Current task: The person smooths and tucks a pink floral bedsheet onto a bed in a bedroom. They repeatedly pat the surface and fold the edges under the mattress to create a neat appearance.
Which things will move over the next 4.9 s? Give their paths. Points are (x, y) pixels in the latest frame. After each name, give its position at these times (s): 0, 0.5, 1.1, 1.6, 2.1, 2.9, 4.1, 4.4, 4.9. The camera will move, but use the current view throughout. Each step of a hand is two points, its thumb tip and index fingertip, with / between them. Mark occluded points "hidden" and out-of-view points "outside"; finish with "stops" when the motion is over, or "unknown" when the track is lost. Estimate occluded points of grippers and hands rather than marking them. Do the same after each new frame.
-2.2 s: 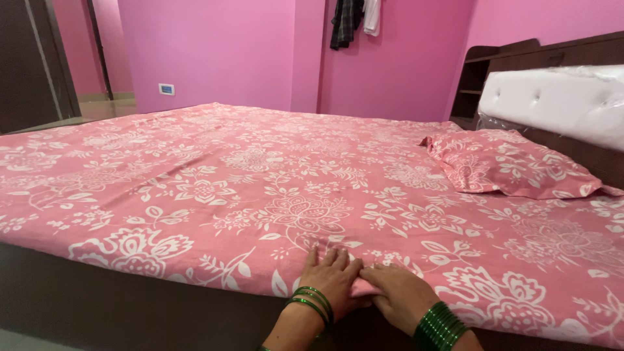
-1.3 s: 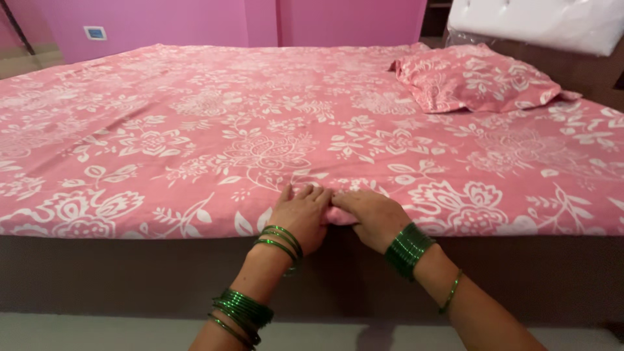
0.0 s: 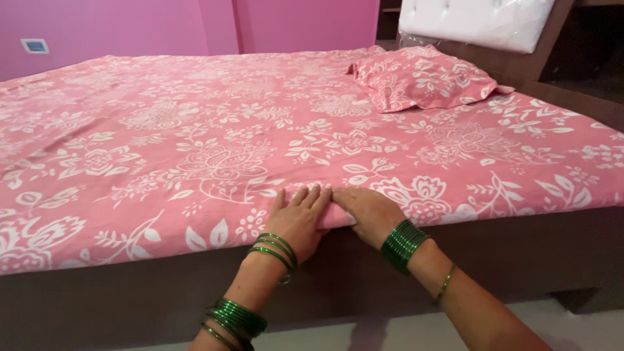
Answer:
left hand: (320, 231)/(328, 186) (335, 224)/(347, 194) (337, 227)/(345, 199) (342, 226)/(344, 200) (320, 237)/(317, 188) (295, 242)/(297, 185) (269, 235)/(265, 189) (269, 230)/(271, 189) (267, 230)/(270, 193)
right hand: (358, 217)/(336, 192) (383, 219)/(352, 191) (402, 212)/(369, 185) (391, 216)/(360, 195) (359, 223)/(337, 201) (328, 229)/(320, 203) (302, 227)/(288, 196) (301, 226)/(283, 195) (271, 239)/(266, 198)

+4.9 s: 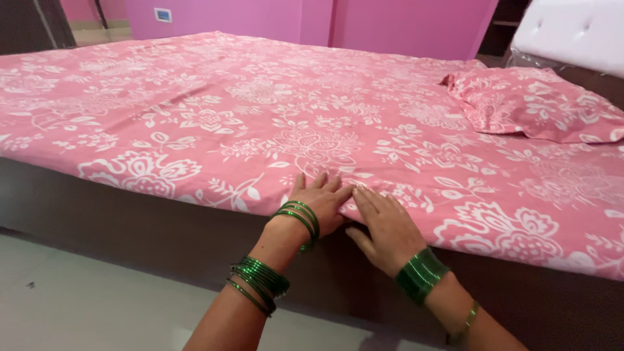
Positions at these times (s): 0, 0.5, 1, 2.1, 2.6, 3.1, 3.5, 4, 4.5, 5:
pink floral bedsheet: (304, 100) (299, 101) (295, 95) (295, 97) (301, 108) (298, 106) (302, 105) (303, 101) (314, 100) (280, 97)
left hand: (344, 219)/(352, 183) (339, 214)/(354, 185) (377, 216)/(387, 193) (329, 180)/(323, 179) (328, 173)/(319, 155) (325, 188)/(316, 179) (310, 217)/(318, 176) (315, 207)/(330, 170) (320, 215)/(320, 167) (308, 224)/(305, 170)
right hand: (351, 229)/(355, 187) (340, 246)/(354, 218) (373, 240)/(381, 234) (365, 196)/(355, 184) (320, 215)/(309, 186) (323, 207)/(313, 192) (330, 219)/(318, 182) (338, 213)/(326, 182) (330, 223)/(322, 190) (320, 212)/(311, 197)

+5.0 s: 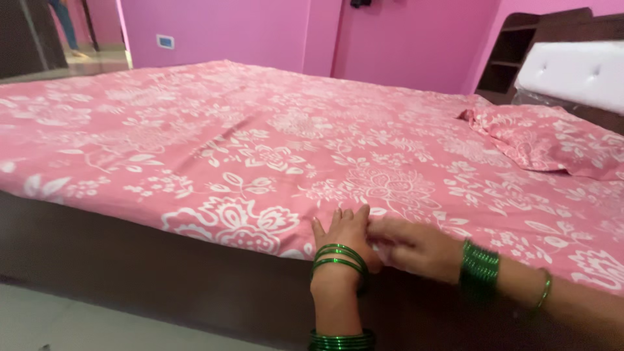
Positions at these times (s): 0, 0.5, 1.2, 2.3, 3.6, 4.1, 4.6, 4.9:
pink floral bedsheet: (343, 134) (341, 127) (405, 119) (382, 122) (368, 120) (359, 121) (354, 114) (344, 105)
left hand: (375, 264)/(365, 207) (366, 270)/(362, 210) (386, 257)/(383, 248) (313, 200)/(331, 184) (353, 256)/(358, 190) (342, 254)/(354, 206) (351, 222)/(324, 169) (332, 171)/(299, 146)
right hand: (388, 252)/(372, 235) (402, 191)/(404, 179) (411, 252)/(380, 227) (345, 246)/(322, 209) (381, 244)/(353, 210) (373, 250)/(354, 230) (357, 178)/(362, 165) (306, 214)/(288, 193)

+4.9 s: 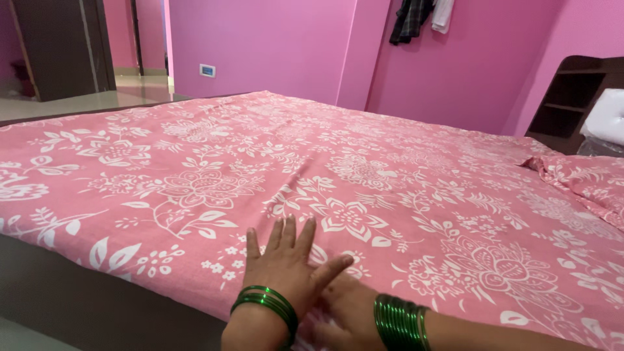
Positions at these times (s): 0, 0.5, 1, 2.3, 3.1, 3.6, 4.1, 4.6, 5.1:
pink floral bedsheet: (369, 174) (355, 170) (349, 166) (347, 170) (360, 174) (359, 179) (364, 179) (362, 179) (357, 181)
left hand: (348, 263)/(307, 217) (305, 252)/(267, 245) (307, 248)/(273, 244) (337, 224)/(282, 184) (285, 250)/(260, 236) (279, 251)/(258, 238) (289, 307)/(281, 241) (280, 303)/(311, 255) (302, 316)/(312, 250)
right hand: (307, 330)/(286, 286) (337, 219)/(346, 205) (325, 183)/(338, 176) (310, 258)/(308, 247) (333, 263)/(336, 232) (289, 341)/(268, 288) (313, 328)/(278, 293) (319, 339)/(288, 287) (327, 334)/(297, 284)

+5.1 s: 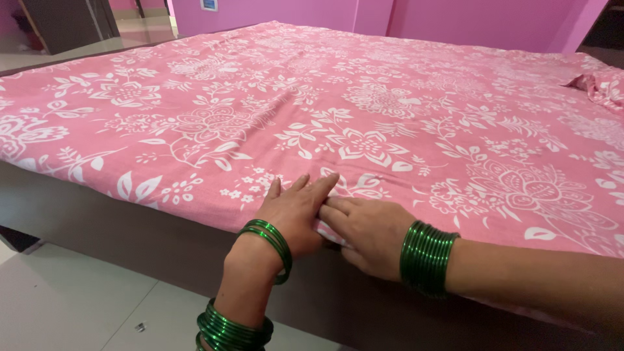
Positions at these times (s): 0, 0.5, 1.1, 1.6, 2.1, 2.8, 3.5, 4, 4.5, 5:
pink floral bedsheet: (378, 100) (380, 98) (385, 94) (392, 89) (394, 77) (405, 83) (399, 87) (399, 82) (380, 82) (354, 79)
left hand: (326, 234)/(333, 176) (313, 225)/(332, 189) (326, 259)/(318, 208) (329, 188)/(297, 133) (316, 174)/(293, 164) (319, 185)/(296, 170) (291, 181)/(275, 166) (252, 137)/(235, 120) (214, 134)/(202, 122) (189, 137)/(186, 136)
right hand: (349, 249)/(319, 206) (340, 240)/(318, 211) (363, 173)/(370, 148) (328, 222)/(317, 190) (334, 220)/(320, 184) (346, 197)/(338, 189) (279, 145)/(286, 149) (273, 184)/(251, 160) (280, 165)/(263, 150) (287, 142)/(283, 129)

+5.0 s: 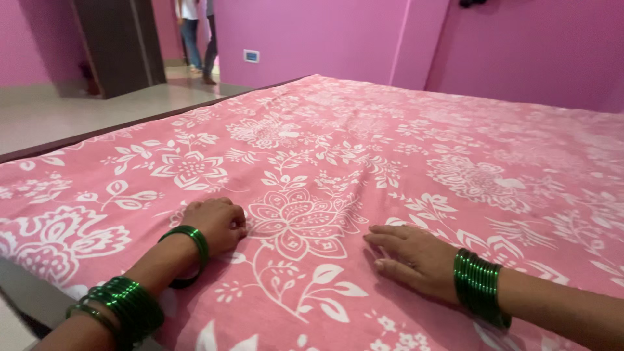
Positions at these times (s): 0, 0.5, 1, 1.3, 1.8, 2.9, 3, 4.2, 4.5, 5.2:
pink floral bedsheet: (470, 182) (448, 182) (436, 180) (445, 178) (447, 183) (448, 180) (449, 180) (452, 181) (448, 182) (444, 178)
left hand: (246, 231)/(241, 226) (262, 227)/(257, 225) (257, 219)/(260, 209) (258, 223)/(262, 208) (259, 227)/(263, 209) (257, 225)/(261, 207) (256, 225)/(261, 207) (255, 220)/(252, 216) (285, 208)/(273, 207) (249, 203)/(242, 188)
right hand: (379, 263)/(367, 235) (349, 265)/(343, 235) (375, 235)/(381, 213) (366, 232)/(372, 216) (334, 251)/(335, 223) (360, 202)/(376, 178) (382, 209)/(388, 186) (324, 239)/(327, 219) (323, 238)/(326, 218) (317, 236)/(321, 216)

